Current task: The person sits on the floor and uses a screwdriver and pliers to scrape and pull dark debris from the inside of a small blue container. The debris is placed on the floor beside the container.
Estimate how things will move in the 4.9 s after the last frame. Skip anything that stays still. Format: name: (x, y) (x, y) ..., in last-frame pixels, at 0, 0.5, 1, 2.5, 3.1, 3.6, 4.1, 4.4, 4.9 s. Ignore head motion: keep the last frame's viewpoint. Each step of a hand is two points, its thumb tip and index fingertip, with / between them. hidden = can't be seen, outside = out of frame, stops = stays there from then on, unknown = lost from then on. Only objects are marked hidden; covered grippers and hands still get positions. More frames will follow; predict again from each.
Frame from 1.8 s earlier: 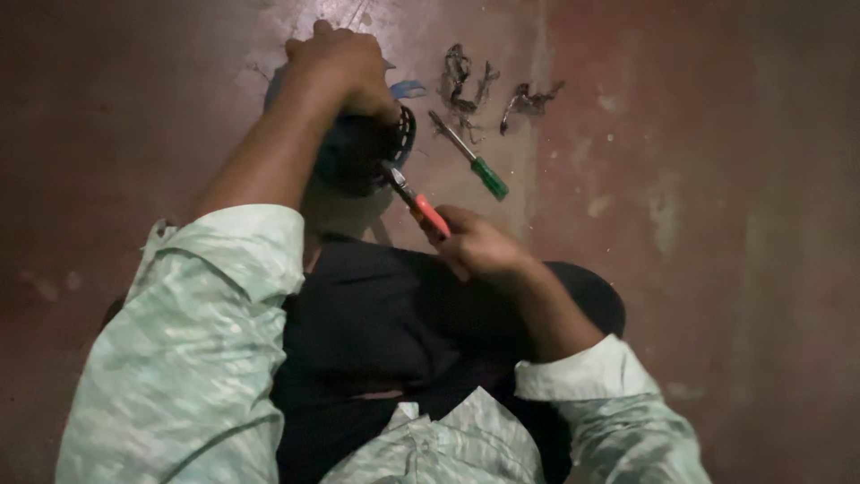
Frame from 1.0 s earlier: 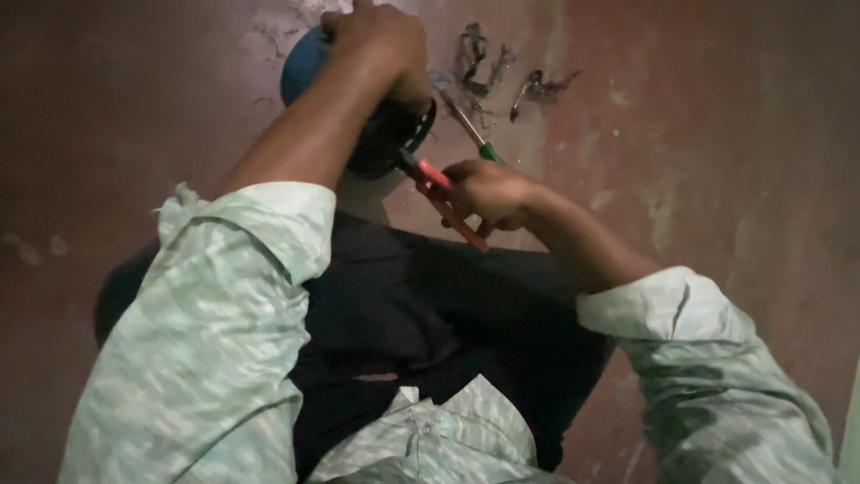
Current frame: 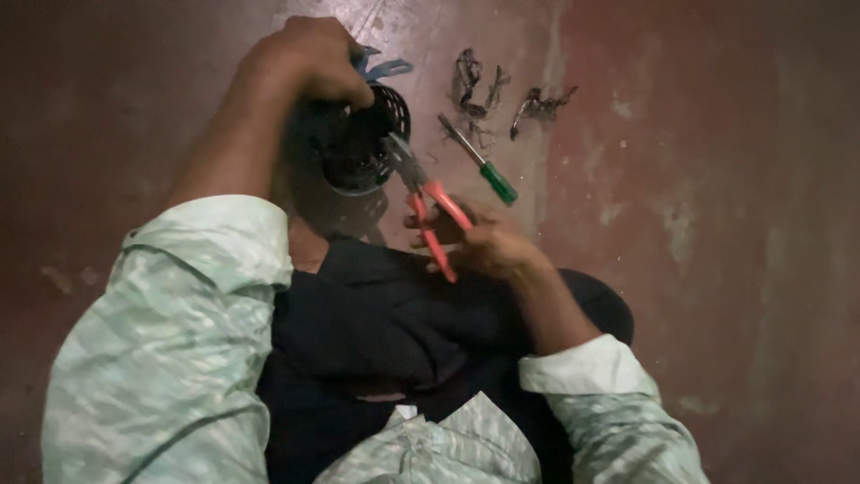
red-handled pliers: (427, 202) (431, 211) (421, 201) (408, 207) (392, 230) (381, 224) (372, 220) (366, 209) (358, 215)
left hand: (360, 101)/(346, 68) (365, 111)/(353, 71) (382, 125)/(366, 87) (355, 117)/(364, 56) (356, 124)/(364, 61) (357, 126)/(365, 63) (353, 119)/(356, 64) (358, 129)/(362, 76) (351, 140)/(360, 80)
right hand: (464, 242)/(427, 195) (463, 256)/(444, 214) (431, 240)/(425, 198) (437, 232)/(403, 203) (439, 257)/(386, 217) (427, 253)/(373, 210) (380, 238)/(367, 223) (372, 235)/(367, 205) (373, 256)/(366, 222)

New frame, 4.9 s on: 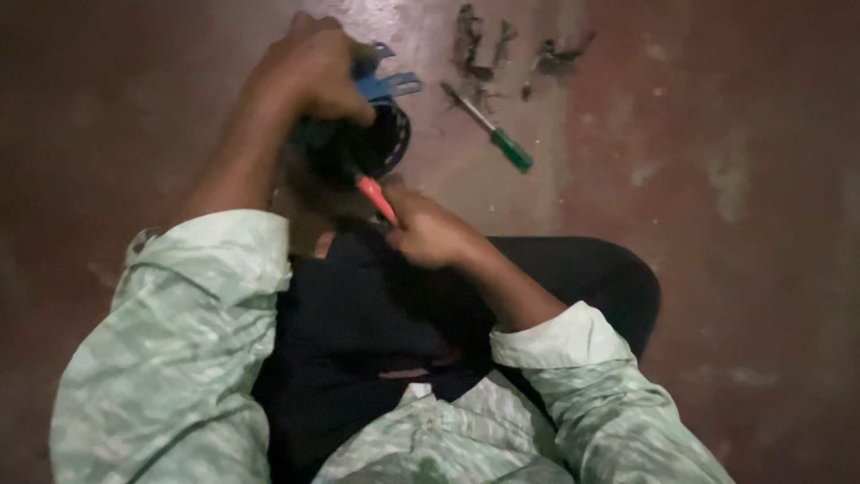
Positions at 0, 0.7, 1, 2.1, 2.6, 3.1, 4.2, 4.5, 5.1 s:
red-handled pliers: (375, 195) (478, 153) (457, 194) (377, 207) (379, 200) (370, 198) (377, 191) (376, 193) (359, 188)
left hand: (360, 119)/(365, 55) (354, 111)/(360, 45) (353, 109)/(357, 44) (357, 119)/(361, 49) (367, 140)/(383, 74) (368, 147)/(385, 82) (352, 138)/(365, 63) (357, 144)/(374, 71) (351, 130)/(365, 60)
right hand: (392, 235)/(385, 201) (492, 175)/(466, 151) (487, 228)/(445, 191) (403, 226)/(366, 205) (386, 227)/(377, 213) (380, 228)/(369, 182) (411, 203)/(366, 191) (387, 210)/(377, 200) (372, 217)/(363, 174)

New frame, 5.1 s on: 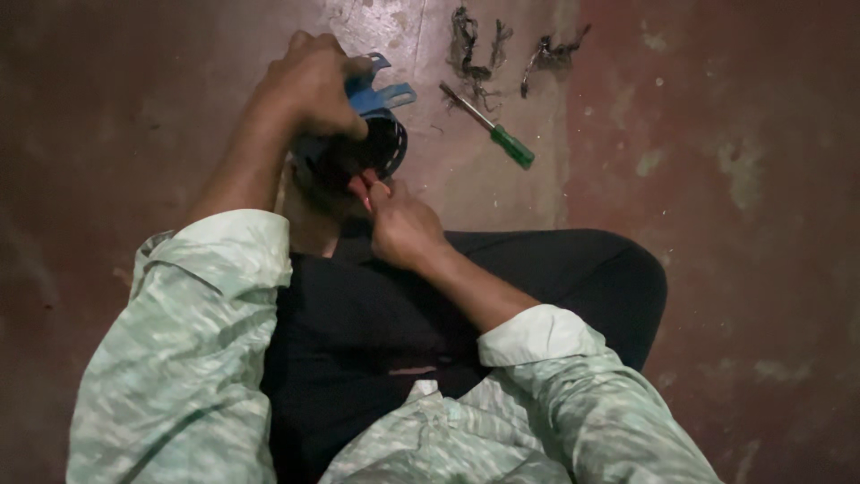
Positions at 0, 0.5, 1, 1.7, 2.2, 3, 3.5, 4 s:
red-handled pliers: (367, 192) (406, 226) (401, 228) (391, 217) (385, 209) (401, 234) (396, 219) (405, 211)
right hand: (381, 220)/(371, 179) (426, 242)/(401, 223) (445, 248)/(390, 224) (429, 236)/(378, 207) (391, 236)/(387, 216) (426, 254)/(392, 227) (429, 233)/(381, 213) (443, 226)/(393, 204)

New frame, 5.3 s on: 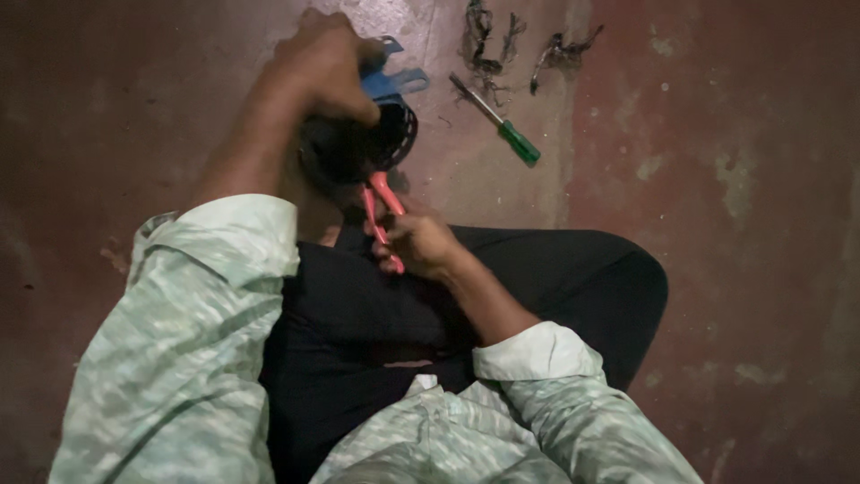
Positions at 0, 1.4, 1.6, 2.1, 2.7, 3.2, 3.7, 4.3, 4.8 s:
red-handled pliers: (380, 207) (376, 186) (377, 183) (367, 178) (399, 237) (391, 210) (393, 207) (391, 218) (404, 218)
right hand: (393, 234)/(374, 208) (414, 199)/(360, 182) (397, 198)/(367, 182) (371, 209)/(362, 184) (435, 260)/(388, 222) (424, 229)/(376, 206) (413, 229)/(386, 213) (402, 237)/(380, 213) (435, 240)/(393, 212)

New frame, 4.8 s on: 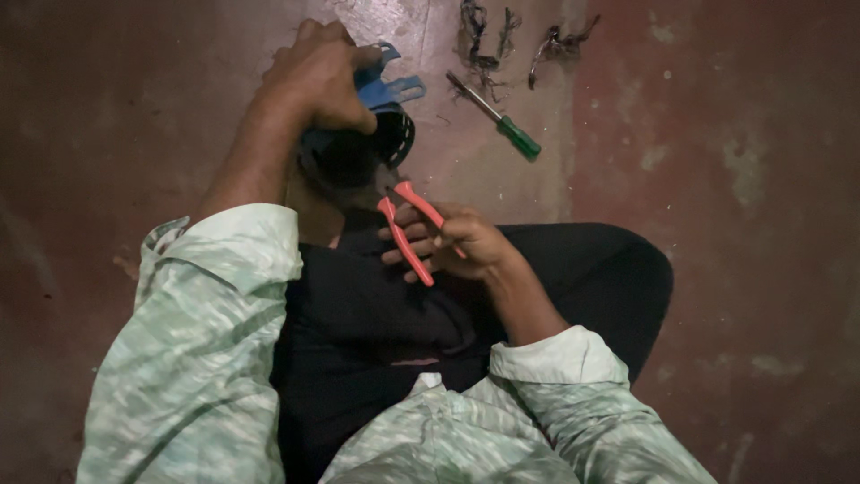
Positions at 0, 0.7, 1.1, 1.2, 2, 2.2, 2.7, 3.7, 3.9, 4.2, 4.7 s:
blue container with dark interior: (356, 117) (356, 116) (357, 116) (357, 116) (351, 113) (345, 112) (342, 109) stops
red-handled pliers: (407, 218) (396, 209) (397, 206) (397, 207) (373, 206) (367, 203) (369, 198) (380, 193) (377, 187) (376, 184) (351, 168)
left hand: (361, 130)/(374, 57) (362, 130)/(374, 57) (364, 130)/(375, 55) (364, 130)/(374, 56) (360, 131)/(380, 62) (352, 131)/(371, 59) (345, 122)/(358, 51) stops
right hand: (439, 238)/(396, 213) (433, 230)/(379, 204) (430, 226)/(381, 204) (429, 227)/(382, 206) (372, 229)/(369, 209) (377, 236)/(374, 200) (377, 234)/(366, 205) (410, 211)/(362, 186) (410, 198)/(360, 181) (399, 195)/(361, 179) (356, 197)/(341, 156)

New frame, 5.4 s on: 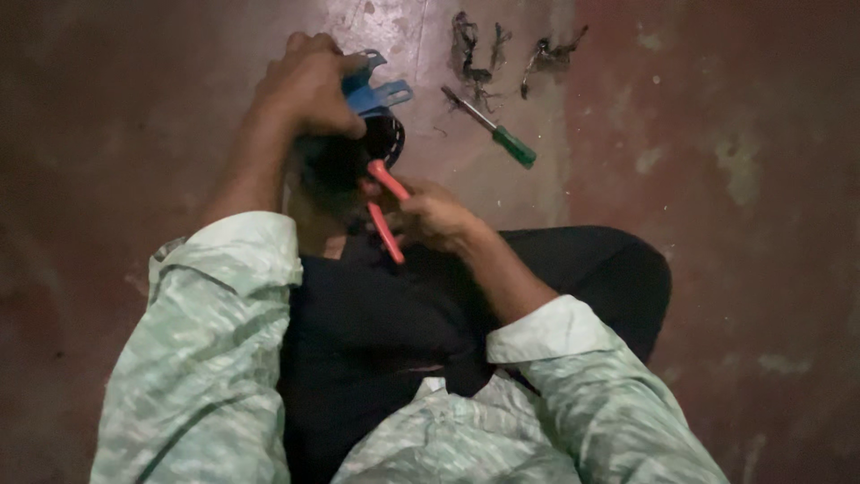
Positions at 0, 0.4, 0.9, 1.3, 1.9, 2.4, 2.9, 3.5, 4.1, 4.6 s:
blue container with dark interior: (347, 121) (348, 120) (341, 119) (344, 119) (345, 121) (343, 119) (333, 111) stops
red-handled pliers: (383, 199) (392, 231) (389, 217) (391, 208) (382, 213) (372, 201) (366, 189) (386, 203) (371, 194) (369, 192)
left hand: (353, 134)/(363, 65) (353, 131)/(362, 60) (343, 127)/(350, 58) (349, 130)/(354, 59) (349, 132)/(358, 61) (350, 135)/(362, 66) (336, 120)/(341, 48) (333, 114)/(335, 44) (337, 118)/(336, 46) (336, 120)/(338, 46)
right hand: (396, 212)/(369, 185) (424, 253)/(380, 219) (413, 230)/(375, 210) (417, 222)/(380, 206) (391, 241)/(382, 223) (383, 234)/(380, 203) (376, 217)/(368, 183) (423, 217)/(375, 195) (409, 209)/(352, 189) (386, 200)/(354, 186)

